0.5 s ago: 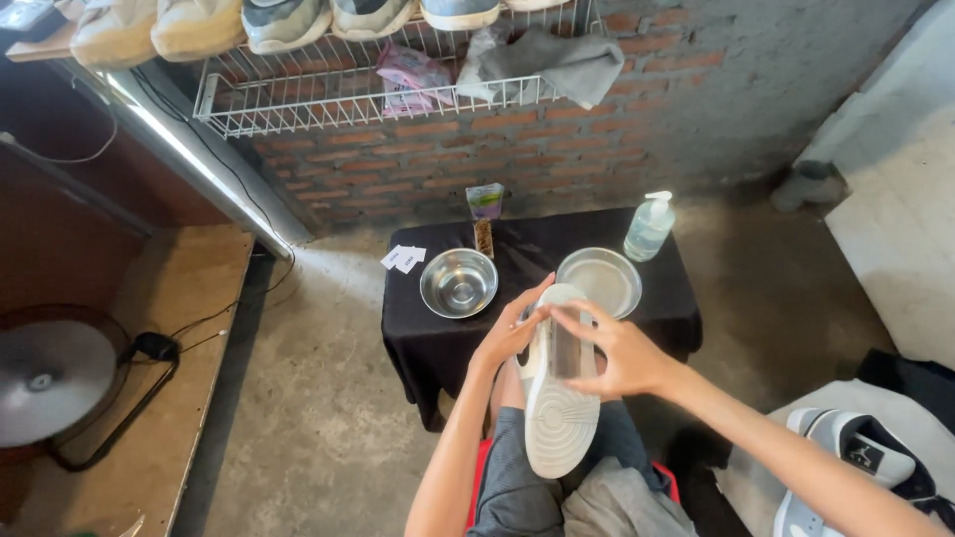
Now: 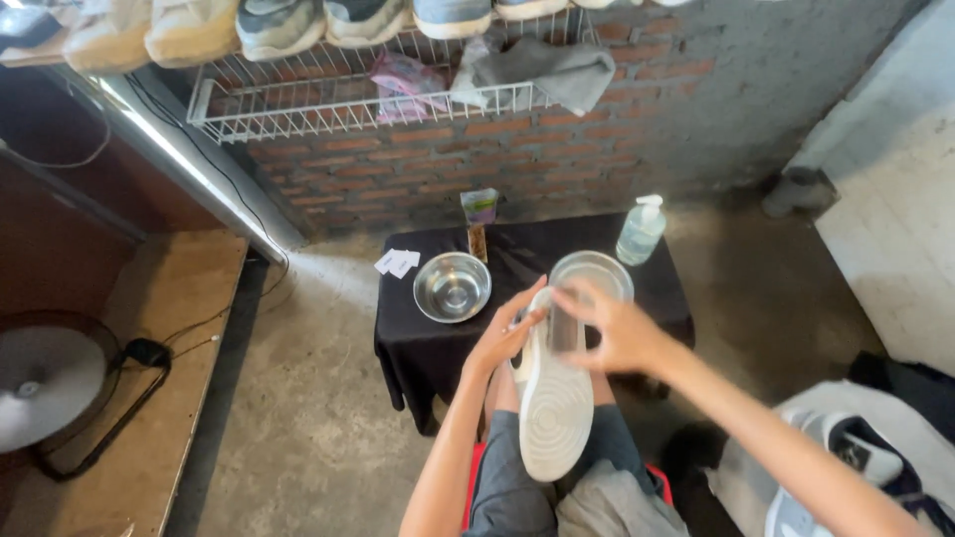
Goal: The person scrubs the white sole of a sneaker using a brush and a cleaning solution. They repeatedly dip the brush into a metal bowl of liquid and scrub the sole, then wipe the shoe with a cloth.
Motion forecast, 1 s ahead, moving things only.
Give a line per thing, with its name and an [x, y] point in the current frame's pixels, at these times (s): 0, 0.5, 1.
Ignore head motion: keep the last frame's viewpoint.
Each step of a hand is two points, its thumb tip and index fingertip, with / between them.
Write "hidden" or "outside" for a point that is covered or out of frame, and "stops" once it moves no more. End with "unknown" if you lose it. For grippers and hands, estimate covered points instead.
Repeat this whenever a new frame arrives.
clear-backed scrub brush: [566, 325] [561, 341] [558, 352]
right hand: [559, 367]/[547, 295] [557, 385]/[542, 313] [549, 396]/[540, 322]

